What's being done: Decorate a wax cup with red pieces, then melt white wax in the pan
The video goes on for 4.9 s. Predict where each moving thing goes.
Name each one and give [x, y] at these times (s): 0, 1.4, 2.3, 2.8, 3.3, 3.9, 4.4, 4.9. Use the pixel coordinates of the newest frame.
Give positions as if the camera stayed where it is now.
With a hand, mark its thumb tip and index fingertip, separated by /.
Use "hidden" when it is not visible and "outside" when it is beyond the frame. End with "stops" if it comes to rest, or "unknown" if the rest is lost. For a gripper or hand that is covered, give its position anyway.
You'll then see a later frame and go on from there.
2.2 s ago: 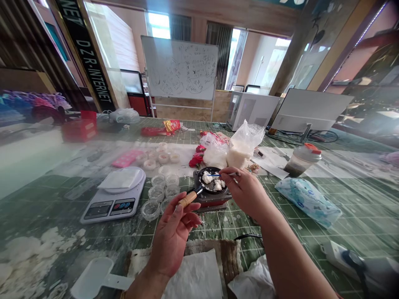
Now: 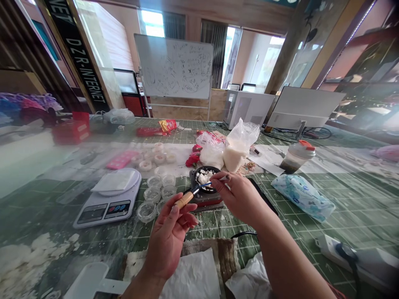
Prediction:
thin blue stirring tool: [216, 181] [232, 172] [224, 171] [220, 172] [214, 176] [212, 181] [215, 177] [226, 175]
right hand: [217, 179]/[214, 184] [233, 169]/[231, 176] [222, 170]/[218, 172] [220, 171]/[216, 172] [214, 176]/[209, 174] [215, 179]/[211, 180] [215, 178]/[210, 179] [230, 171]/[227, 179]

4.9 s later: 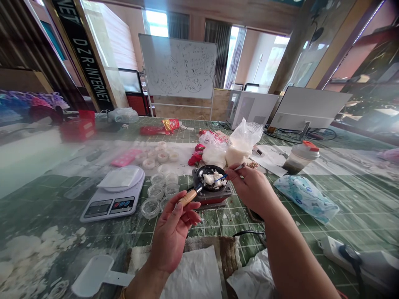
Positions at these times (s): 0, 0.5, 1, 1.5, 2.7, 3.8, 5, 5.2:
thin blue stirring tool: [229, 174] [241, 170] [229, 175] [240, 168] [232, 167] [224, 172] [235, 172] [239, 171]
right hand: [233, 170]/[231, 178] [238, 169]/[238, 176] [232, 173]/[231, 181] [238, 166]/[236, 171] [231, 168]/[227, 170] [225, 172]/[220, 175] [236, 171]/[235, 180] [238, 170]/[237, 177]

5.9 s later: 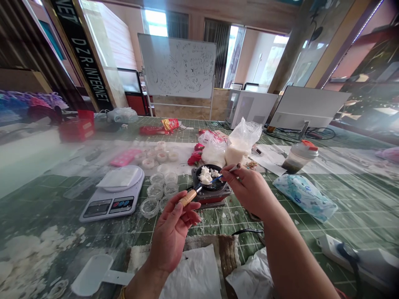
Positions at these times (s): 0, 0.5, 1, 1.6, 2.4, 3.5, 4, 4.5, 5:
thin blue stirring tool: [227, 173] [225, 173] [215, 177] [225, 167] [228, 169] [231, 172] [224, 173] [231, 173] [230, 171]
right hand: [225, 174]/[223, 180] [224, 175]/[220, 178] [217, 177]/[212, 177] [223, 166]/[219, 169] [229, 169]/[225, 171] [233, 170]/[231, 179] [228, 171]/[225, 177] stops

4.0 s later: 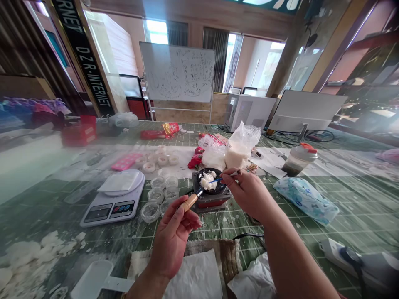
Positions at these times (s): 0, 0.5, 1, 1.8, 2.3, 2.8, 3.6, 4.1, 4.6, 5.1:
thin blue stirring tool: [224, 177] [230, 176] [230, 174] [221, 171] [228, 175] [223, 178] [233, 171] [229, 174] [229, 171] [235, 169]
right hand: [228, 175]/[225, 180] [230, 174]/[227, 181] [229, 173]/[227, 180] [226, 170]/[222, 173] [229, 171]/[226, 179] [226, 174]/[222, 182] [232, 169]/[228, 176] stops

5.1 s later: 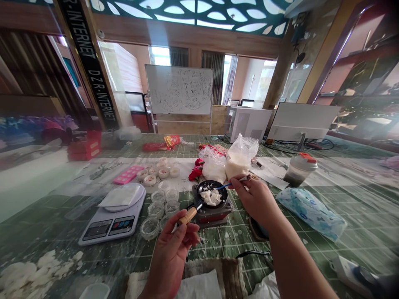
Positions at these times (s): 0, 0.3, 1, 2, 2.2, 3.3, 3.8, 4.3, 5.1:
thin blue stirring tool: [233, 182] [231, 181] [227, 189] [241, 182] [248, 177] [246, 147] [238, 187] [235, 186] [229, 184]
left hand: [184, 224]/[185, 212] [185, 224]/[185, 212] [186, 225]/[187, 212] [186, 225]/[186, 213] [187, 225]/[187, 213] [173, 224]/[174, 236] outside unknown
right hand: [232, 182]/[230, 189] [229, 180]/[225, 184] [228, 185]/[224, 193] [246, 171]/[244, 178] [250, 169]/[247, 175] [255, 146]/[252, 148] [239, 183]/[236, 186] [237, 184]/[232, 188] [233, 182]/[230, 189]

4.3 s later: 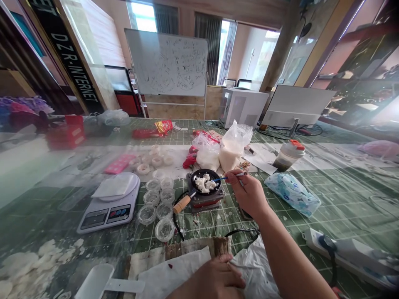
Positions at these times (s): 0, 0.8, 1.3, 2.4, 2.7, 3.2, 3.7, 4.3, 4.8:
thin blue stirring tool: [228, 177] [221, 175] [215, 178] [224, 177] [222, 177] [229, 177] [227, 179] [222, 180] [232, 175]
right hand: [229, 176]/[224, 179] [225, 173]/[222, 180] [220, 177]/[214, 179] [226, 175]/[223, 181] [224, 176]/[222, 183] [230, 175]/[227, 181] [227, 177]/[226, 186] [223, 179]/[220, 186] [232, 175]/[228, 179]

